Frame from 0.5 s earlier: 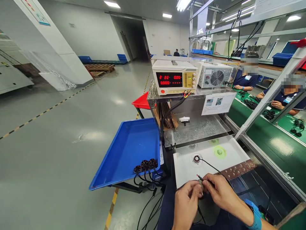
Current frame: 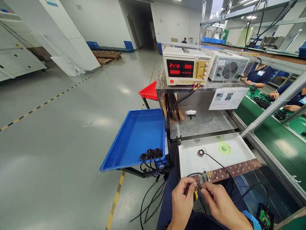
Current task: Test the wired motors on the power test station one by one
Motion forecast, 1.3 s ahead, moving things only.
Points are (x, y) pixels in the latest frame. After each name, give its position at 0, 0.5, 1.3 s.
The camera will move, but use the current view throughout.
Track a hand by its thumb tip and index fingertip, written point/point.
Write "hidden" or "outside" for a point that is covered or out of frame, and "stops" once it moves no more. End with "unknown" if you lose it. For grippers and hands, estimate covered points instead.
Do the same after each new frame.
left hand: (194, 181)/(194, 185) (188, 197)/(188, 203) (186, 203)/(193, 193)
right hand: (200, 189)/(205, 201) (193, 205)/(194, 211) (192, 197)/(194, 200)

